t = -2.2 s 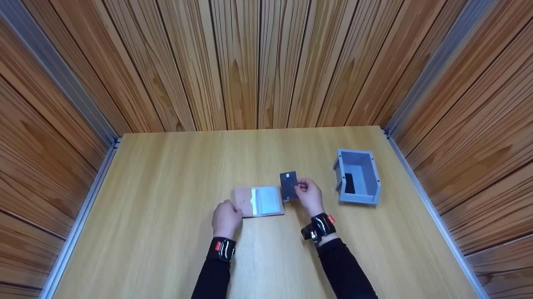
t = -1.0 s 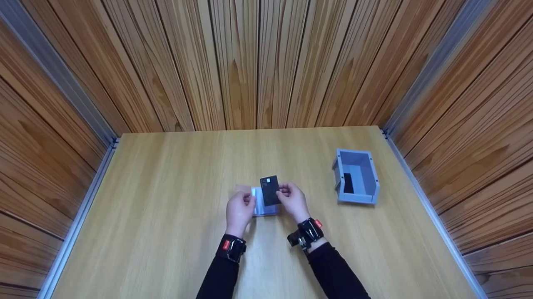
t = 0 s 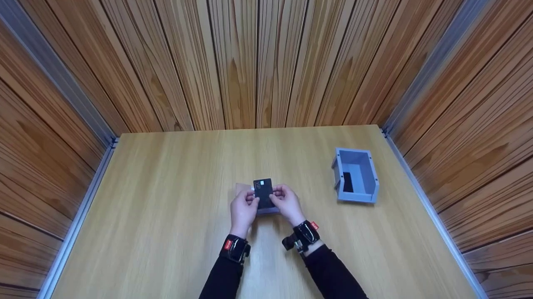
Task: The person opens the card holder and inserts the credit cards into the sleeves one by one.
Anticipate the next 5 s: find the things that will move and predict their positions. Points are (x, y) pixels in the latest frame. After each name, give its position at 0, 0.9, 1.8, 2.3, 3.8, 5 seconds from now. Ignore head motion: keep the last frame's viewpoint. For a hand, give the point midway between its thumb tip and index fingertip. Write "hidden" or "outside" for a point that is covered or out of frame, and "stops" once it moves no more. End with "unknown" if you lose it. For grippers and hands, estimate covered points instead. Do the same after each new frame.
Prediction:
black credit card: (263, 194) (260, 194) (256, 197) stops
left hand: (260, 197) (257, 197) (253, 199) stops
right hand: (276, 194) (277, 193) (282, 197) (282, 200) stops

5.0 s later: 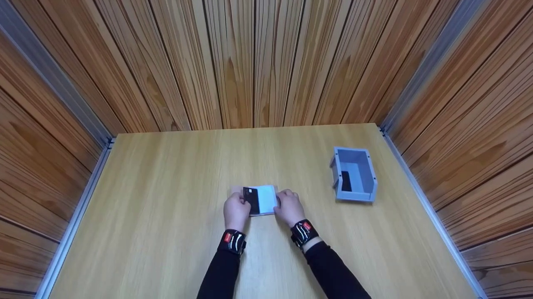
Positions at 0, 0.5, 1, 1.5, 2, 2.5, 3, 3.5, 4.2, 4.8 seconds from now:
black credit card: (252, 200) (253, 200) (255, 200) (259, 200) (261, 200) stops
left hand: (249, 202) (251, 202) (253, 203) (256, 203) (257, 203) stops

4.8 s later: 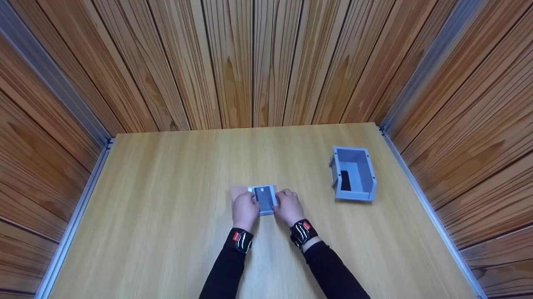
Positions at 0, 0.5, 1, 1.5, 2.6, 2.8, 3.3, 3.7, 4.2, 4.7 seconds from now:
left hand: (259, 200) (251, 198) (241, 195) (235, 197) (236, 203) stops

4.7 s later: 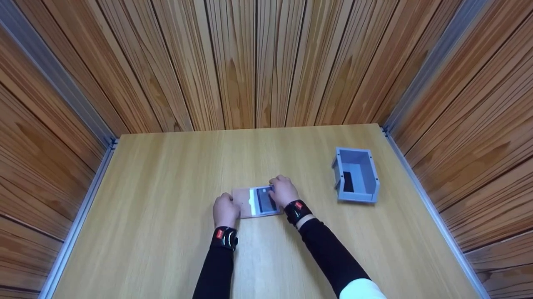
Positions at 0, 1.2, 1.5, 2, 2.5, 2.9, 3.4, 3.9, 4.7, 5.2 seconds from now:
black credit card: (266, 199) (265, 199) (266, 200) (263, 199) (259, 200) (257, 203) (248, 203) stops
right hand: (274, 188) (274, 188) (273, 186) (266, 181) (261, 181) (257, 184) (256, 187) (257, 188) (266, 183) (286, 177)

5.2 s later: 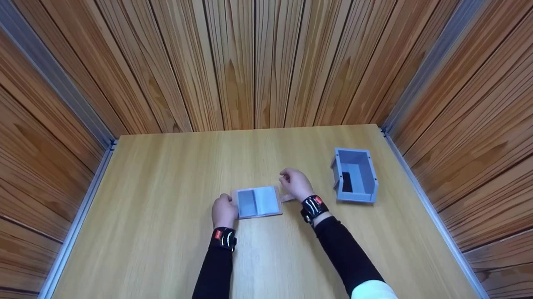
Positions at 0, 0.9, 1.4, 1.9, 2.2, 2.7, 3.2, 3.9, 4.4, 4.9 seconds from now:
right hand: (285, 177) (328, 164) (347, 163) (354, 168) (352, 173) (352, 177) (353, 179) (353, 178) stops

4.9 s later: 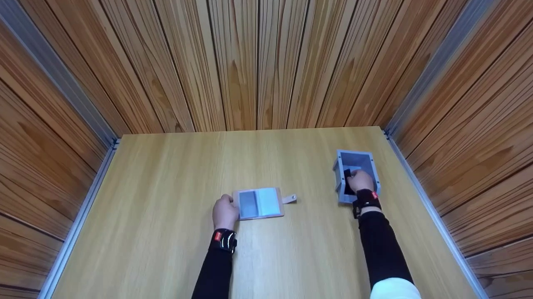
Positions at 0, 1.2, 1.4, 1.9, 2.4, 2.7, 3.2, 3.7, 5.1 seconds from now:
black credit card: (349, 181) (352, 176) (356, 172) (357, 162) (345, 157) (338, 158) (322, 162) (305, 173) (271, 193)
right hand: (355, 177) (364, 172) (367, 168) (369, 159) (358, 153) (350, 154) (333, 160) (314, 169) (281, 189)

